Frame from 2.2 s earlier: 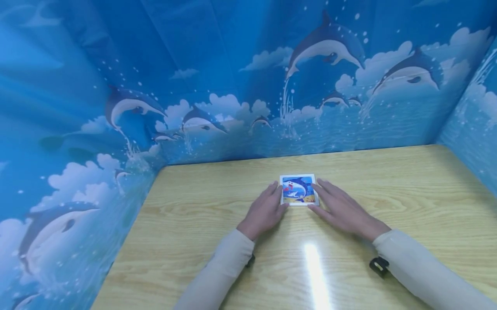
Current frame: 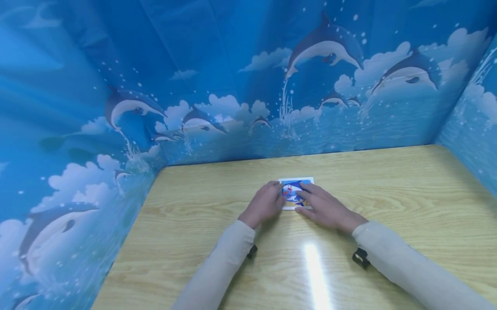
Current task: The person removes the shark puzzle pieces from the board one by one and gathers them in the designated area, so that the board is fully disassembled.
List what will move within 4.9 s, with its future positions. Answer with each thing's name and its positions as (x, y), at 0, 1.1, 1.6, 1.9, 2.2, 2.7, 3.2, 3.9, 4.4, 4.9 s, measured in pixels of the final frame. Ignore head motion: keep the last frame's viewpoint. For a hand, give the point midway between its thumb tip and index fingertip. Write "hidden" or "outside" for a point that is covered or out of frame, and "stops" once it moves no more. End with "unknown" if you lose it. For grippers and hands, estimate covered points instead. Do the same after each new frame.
left hand: (285, 191) (283, 185) (283, 185) (283, 184) (283, 185) (283, 185) (282, 184) (283, 183) (282, 181) (275, 179)

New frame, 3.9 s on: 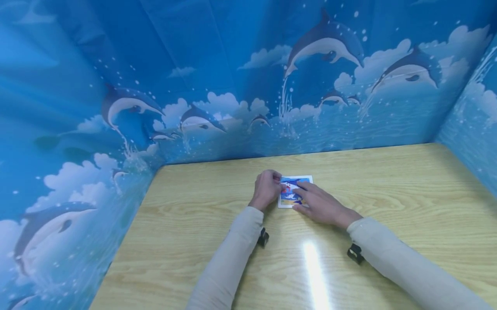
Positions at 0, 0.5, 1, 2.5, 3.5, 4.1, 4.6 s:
blue and white corner puzzle piece: (285, 182) (285, 181) (278, 180) (250, 185) hidden (249, 186) (249, 186)
left hand: (283, 182) (282, 180) (274, 178) (245, 184) (256, 182) (282, 190) (286, 192)

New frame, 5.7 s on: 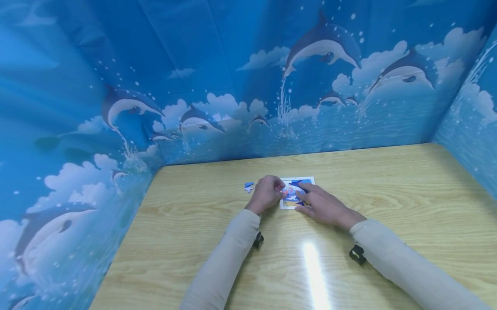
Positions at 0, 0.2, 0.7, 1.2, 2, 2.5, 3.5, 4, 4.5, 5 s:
red and blue edge puzzle piece: (288, 192) (288, 191) (286, 190) (271, 192) (247, 196) stops
left hand: (285, 192) (285, 191) (281, 187) (266, 188) (242, 192) (243, 194) (245, 192) (245, 191) (262, 191) (283, 198)

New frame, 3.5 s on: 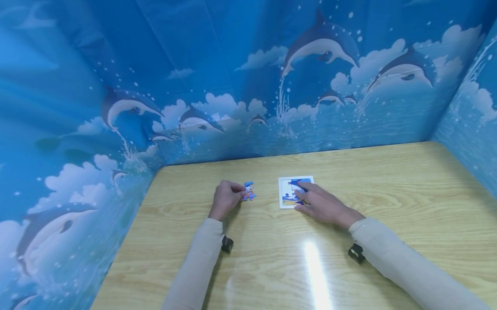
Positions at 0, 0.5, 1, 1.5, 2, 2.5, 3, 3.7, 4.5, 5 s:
yellow and blue corner puzzle piece: (287, 201) (287, 201) (287, 201) (287, 201) (287, 201) (287, 201) (289, 202) (289, 200) (280, 198) (262, 201)
left hand: (245, 192) (245, 191) (261, 190) (283, 197) (285, 201) (285, 201) (285, 201) (285, 197) (275, 193) (257, 196)

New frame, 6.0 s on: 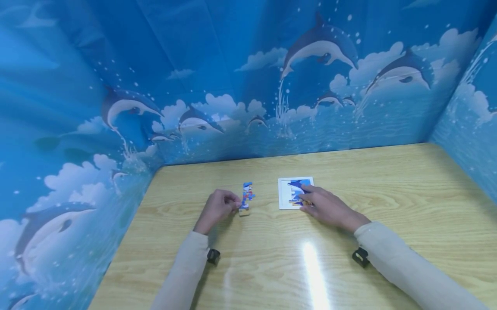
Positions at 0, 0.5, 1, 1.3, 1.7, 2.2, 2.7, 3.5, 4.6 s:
left hand: (239, 204) (242, 204) (244, 201) (244, 201) (251, 197) (269, 194) (284, 189) (290, 190) (285, 185)

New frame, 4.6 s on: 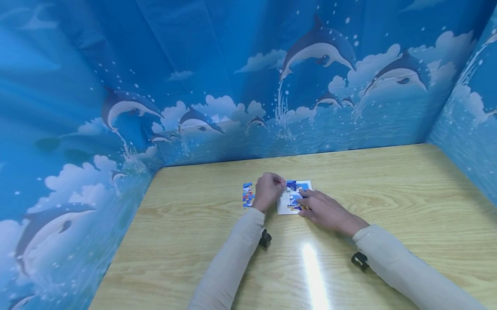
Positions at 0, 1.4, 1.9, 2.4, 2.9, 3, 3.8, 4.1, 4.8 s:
dark blue edge puzzle piece: (291, 185) (260, 187) stops
left hand: (285, 185) (253, 186) (253, 187) (254, 186) (268, 186) (272, 187) (292, 194) stops

